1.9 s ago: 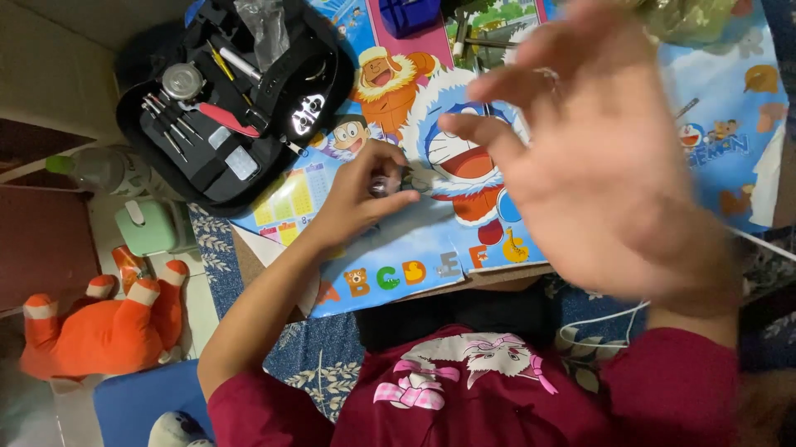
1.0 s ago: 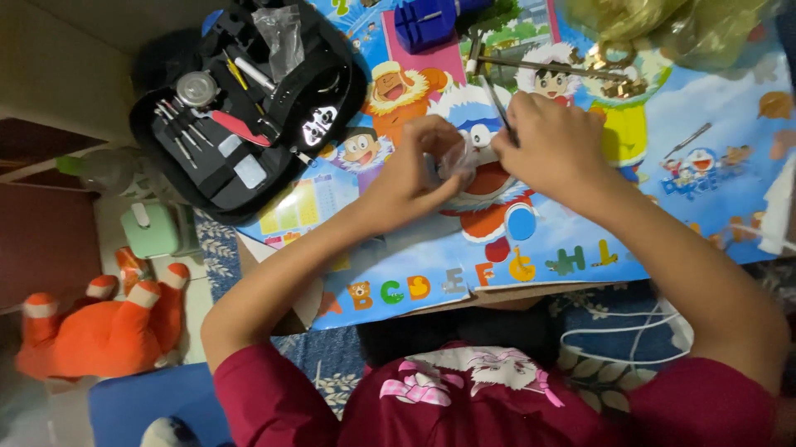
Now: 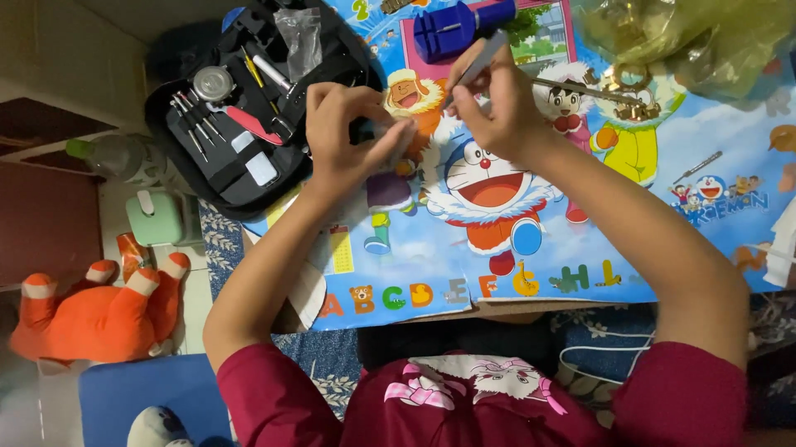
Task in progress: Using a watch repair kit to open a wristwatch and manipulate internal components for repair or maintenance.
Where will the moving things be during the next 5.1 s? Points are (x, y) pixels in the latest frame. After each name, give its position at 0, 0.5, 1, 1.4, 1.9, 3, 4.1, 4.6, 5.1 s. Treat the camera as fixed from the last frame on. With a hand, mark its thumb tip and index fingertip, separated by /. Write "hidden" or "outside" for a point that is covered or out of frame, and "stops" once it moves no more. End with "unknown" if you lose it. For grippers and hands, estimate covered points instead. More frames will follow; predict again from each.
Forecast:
small clear plastic parts bag: (391, 132) (379, 114) (384, 107) (392, 113) (388, 127) (377, 102) (378, 104) (381, 107) (395, 127)
metal tweezers: (473, 72) (442, 99) (445, 99) (483, 74) (467, 84) (469, 99) (431, 172) (440, 174) (519, 100)
left hand: (410, 120)/(382, 109) (409, 121)/(370, 97) (395, 116)/(367, 82) (405, 124)/(374, 89) (411, 132)/(389, 101) (381, 108)/(355, 77) (386, 111)/(359, 81) (392, 113)/(364, 84) (402, 131)/(387, 99)
right hand: (457, 86)/(459, 78) (432, 112)/(431, 98) (434, 113)/(437, 103) (466, 79)/(478, 78) (456, 86)/(473, 85) (449, 103)/(457, 106) (413, 161)/(435, 172) (418, 166)/(436, 176) (483, 109)/(488, 139)

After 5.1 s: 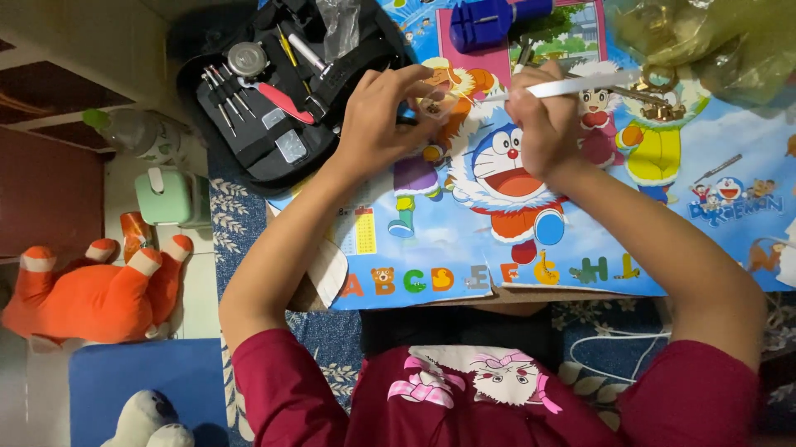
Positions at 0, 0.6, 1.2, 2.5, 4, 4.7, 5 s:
small clear plastic parts bag: (434, 108) (440, 129) (428, 118) (434, 113) (440, 128) (436, 122) (438, 121)
metal tweezers: (560, 88) (513, 93) (544, 125) (483, 158) (528, 121) (495, 156) (549, 105)
left hand: (440, 114)/(432, 79) (454, 139)/(444, 106) (444, 117)/(437, 93) (444, 118)/(441, 81) (449, 129)/(446, 94) stops
right hand: (524, 95)/(524, 126) (482, 106)/(502, 138) (496, 116)/(512, 144) (456, 165)/(459, 163) (490, 125)/(504, 153) (460, 158)/(483, 173) (506, 112)/(510, 142)

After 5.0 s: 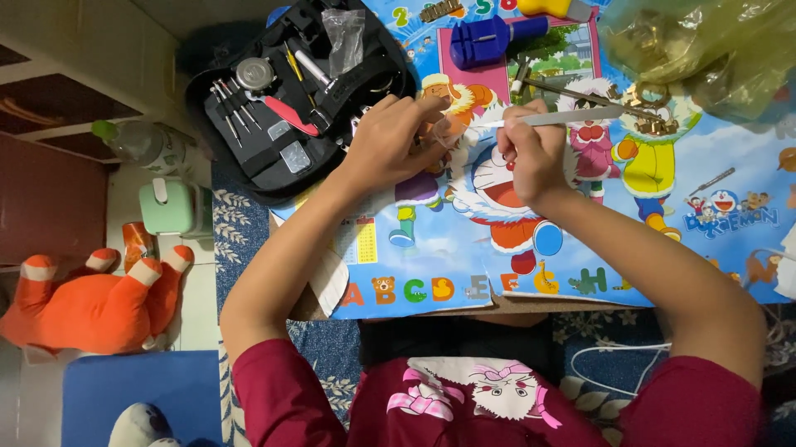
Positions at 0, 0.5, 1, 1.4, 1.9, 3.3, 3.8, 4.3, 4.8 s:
metal tweezers: (547, 119) (546, 108) (522, 143) (510, 156) (539, 140) (538, 121) (528, 120) (543, 122) (531, 123)
left hand: (449, 141)/(448, 104) (445, 141)/(447, 107) (443, 137)/(444, 108) (449, 136)/(445, 106) (443, 137)/(447, 102) (442, 138)/(442, 111) (442, 152)/(453, 109) stops
right hand: (506, 125)/(509, 154) (511, 113)/(517, 144) (497, 152)/(519, 159) (487, 159)/(510, 165) (496, 133)/(505, 150) (515, 124)/(530, 139) (505, 129)/(521, 145) (500, 130)/(506, 162) (491, 132)/(493, 163)

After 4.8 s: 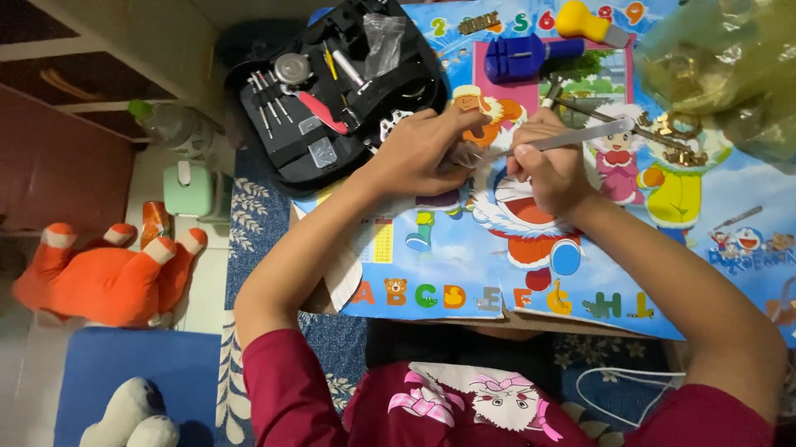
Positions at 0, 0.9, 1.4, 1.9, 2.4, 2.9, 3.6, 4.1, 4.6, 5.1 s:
small clear plastic parts bag: (465, 154) (466, 139) (463, 131) (465, 128) (458, 116) (466, 124) (486, 117) (488, 119) (485, 125) (487, 148)
metal tweezers: (560, 140) (565, 130) (510, 186) (461, 211) (477, 180) stops
left hand: (465, 166)/(485, 117) (464, 140)/(465, 97) (460, 126)/(455, 84) (460, 121)/(454, 81) (451, 110)/(437, 59) (464, 127)/(441, 57) (469, 128)/(457, 102) (461, 122)/(456, 82) (456, 122)/(439, 78) (473, 173)/(484, 101)
right hand: (518, 145)/(517, 177) (544, 128)/(531, 154) (505, 164)/(491, 164) (474, 179)/(479, 183) (509, 176)/(521, 160) (480, 152)/(486, 144) (511, 136)/(501, 127) (513, 135)/(502, 128) (505, 136)/(494, 132) (505, 153)/(480, 140)

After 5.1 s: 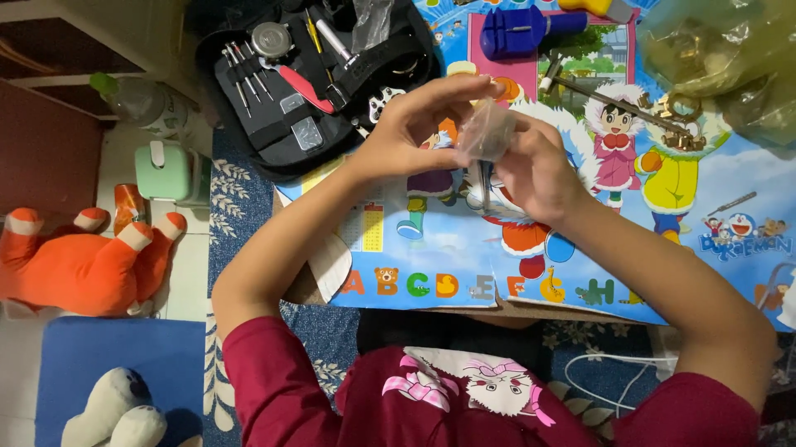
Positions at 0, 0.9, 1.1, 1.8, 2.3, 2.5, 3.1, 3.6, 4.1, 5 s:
small clear plastic parts bag: (486, 132) (466, 128) (459, 113) (488, 148) (482, 150) (479, 147) (451, 107) (466, 115) stops
left hand: (472, 159)/(486, 80) (463, 145)/(467, 83) (450, 126)/(450, 61) (476, 159)/(498, 114) (469, 163)/(494, 124) (467, 148)/(491, 107) (427, 93)/(452, 51) (442, 110)/(467, 65) stops
right hand: (505, 137)/(478, 122) (483, 154)/(469, 142) (476, 155)/(473, 157) (511, 124)/(512, 118) (490, 136)/(489, 124) (497, 126)/(492, 116) (477, 147)/(462, 132) (472, 149)/(468, 149) (474, 147)/(464, 142) (471, 157)/(463, 142)

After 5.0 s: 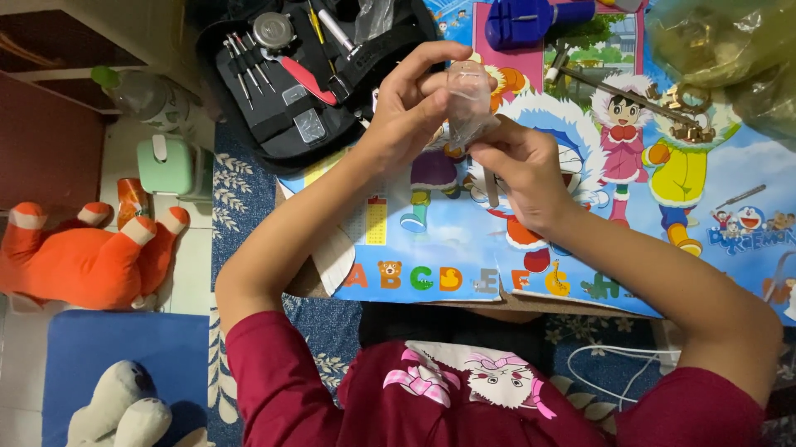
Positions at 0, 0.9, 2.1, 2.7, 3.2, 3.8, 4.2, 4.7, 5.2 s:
small clear plastic parts bag: (469, 104) (472, 106) (470, 105) (475, 107) (470, 110) (462, 92) (438, 81) (427, 64) (430, 60)
metal tweezers: (489, 176) (489, 176) (489, 176) (489, 176) (489, 176) (489, 176) (489, 176) (489, 176) (474, 201)
left hand: (445, 99)/(467, 54) (449, 97)/(468, 52) (446, 96)/(465, 48) (453, 102)/(470, 58) (451, 100)/(466, 55) (449, 99)/(454, 49) (448, 95)/(433, 35) (429, 62)/(412, 21) (432, 66)/(413, 21)
right hand: (474, 150)/(466, 135) (481, 142)/(478, 134) (475, 151)/(470, 138) (498, 133)/(492, 131) (492, 133)/(496, 141) (449, 190)/(453, 165) (436, 199)/(439, 177) (489, 138)/(474, 138) (476, 160)/(483, 166)

